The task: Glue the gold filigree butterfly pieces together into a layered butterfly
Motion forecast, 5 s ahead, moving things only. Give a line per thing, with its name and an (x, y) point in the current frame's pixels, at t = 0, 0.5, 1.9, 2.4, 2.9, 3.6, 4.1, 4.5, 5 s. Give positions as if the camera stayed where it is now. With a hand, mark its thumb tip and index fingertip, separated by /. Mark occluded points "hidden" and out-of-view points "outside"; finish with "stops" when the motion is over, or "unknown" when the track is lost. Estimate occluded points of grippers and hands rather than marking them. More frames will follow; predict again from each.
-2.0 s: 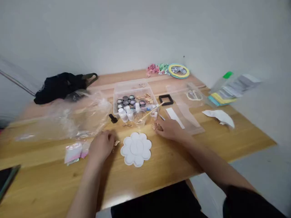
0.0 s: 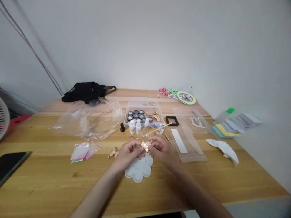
gold filigree butterfly: (146, 147) (147, 149) (140, 147) (128, 139) (123, 140) (123, 140) stops
gold flower hair clip: hidden (164, 141) (163, 144) (159, 148) (156, 146) (149, 124) (148, 121) stops
left hand: (147, 149)/(144, 148) (147, 151)/(145, 151) (138, 149)/(140, 147) (126, 140)/(127, 138) (119, 141)/(120, 142) (144, 119)/(151, 121) (139, 113)/(142, 117) (139, 114)/(142, 117) (135, 113)/(138, 114)
right hand: (147, 147)/(147, 142) (151, 147)/(150, 145) (163, 151)/(161, 145) (165, 152)/(160, 150) (159, 149)/(159, 145) (156, 124)/(154, 122) (157, 127)/(156, 120) (160, 124)/(155, 125) (163, 124)/(154, 122)

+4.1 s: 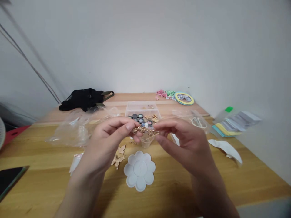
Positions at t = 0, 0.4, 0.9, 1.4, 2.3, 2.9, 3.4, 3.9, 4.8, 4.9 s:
gold flower hair clip: (145, 131) (143, 130) (143, 130) (140, 122) (141, 129) (142, 131) stops
left hand: (136, 122)/(139, 126) (137, 123)/(139, 126) (133, 122)/(135, 122) (134, 123)/(135, 115) (135, 125)/(132, 123) (135, 125)/(133, 126) (137, 126)/(139, 121) (141, 129)/(139, 124) (140, 129)/(140, 125) (141, 129)/(140, 126)
right hand: (156, 136)/(154, 129) (158, 133)/(153, 134) (161, 132)/(152, 131) (166, 130)/(160, 134) (162, 131)/(158, 135) (162, 129)/(159, 135) (162, 131)/(158, 135) (158, 137)/(156, 135) (157, 136)/(159, 142) (158, 135)/(161, 143)

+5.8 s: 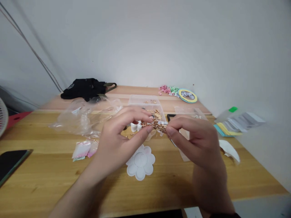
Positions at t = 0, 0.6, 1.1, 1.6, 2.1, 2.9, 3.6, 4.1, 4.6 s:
gold flower hair clip: (155, 125) (162, 127) (163, 118) (161, 102) (149, 101) (151, 102) (149, 101) stops
left hand: (150, 126)/(154, 123) (153, 127)/(157, 126) (153, 126)/(155, 117) (115, 133)/(116, 135) (114, 135)/(116, 137) (112, 138)/(114, 140) (114, 138)/(116, 141) stops
right hand: (168, 129)/(172, 140) (169, 127)/(173, 141) (174, 118)/(176, 127) (161, 100)/(162, 101) (150, 101)/(152, 98) (172, 111)/(170, 112) unknown

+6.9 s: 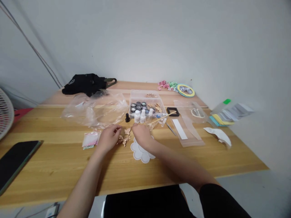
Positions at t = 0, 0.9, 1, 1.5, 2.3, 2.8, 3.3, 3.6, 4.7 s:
gold flower hair clip: hidden (144, 127) (144, 129) (145, 131) (144, 133) (145, 134) (145, 134) (146, 134) (147, 133)
left hand: (121, 129)/(123, 129) (143, 126)/(144, 132) (144, 127)/(145, 134) (143, 129)/(145, 135) (144, 132)/(143, 131) stops
right hand: (134, 130)/(133, 131) (153, 126)/(153, 129) (153, 127)/(154, 131) (154, 130)/(154, 133) (151, 132)/(151, 136) (149, 133)/(151, 137) (149, 132)/(151, 136) (150, 131)/(151, 135) (152, 129)/(152, 134)

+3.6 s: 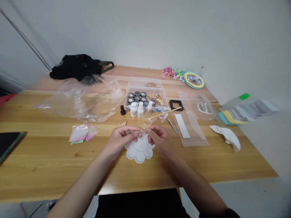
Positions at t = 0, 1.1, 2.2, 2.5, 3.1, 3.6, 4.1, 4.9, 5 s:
right hand: (147, 130)/(148, 134) (149, 128)/(149, 134) (149, 129)/(147, 131) (149, 129)/(149, 133) (148, 130)/(149, 132) (147, 131)/(147, 133) (147, 131)/(145, 133) (145, 133)/(141, 133) (146, 134)/(142, 133)

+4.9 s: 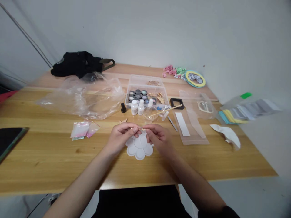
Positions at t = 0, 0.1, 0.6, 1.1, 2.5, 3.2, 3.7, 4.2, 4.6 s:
gold filigree butterfly: (124, 121) (124, 121) (124, 121) (124, 121) hidden (124, 116) (126, 118) (119, 135) (116, 133)
gold flower hair clip: (142, 130) (142, 130) (142, 129) (142, 128) (144, 139) stops
left hand: (141, 129)/(139, 130) (141, 129)/(140, 130) (141, 130)/(140, 128) (140, 129)/(139, 128) (134, 127)/(136, 124) (123, 118)/(124, 116) (124, 120)/(127, 116) (118, 131)/(112, 132) (118, 134)/(112, 136)
right hand: (146, 130)/(142, 130) (146, 131)/(142, 130) (147, 129)/(144, 130) (150, 126)/(145, 131) (144, 128)/(147, 133) (144, 130)/(146, 135) stops

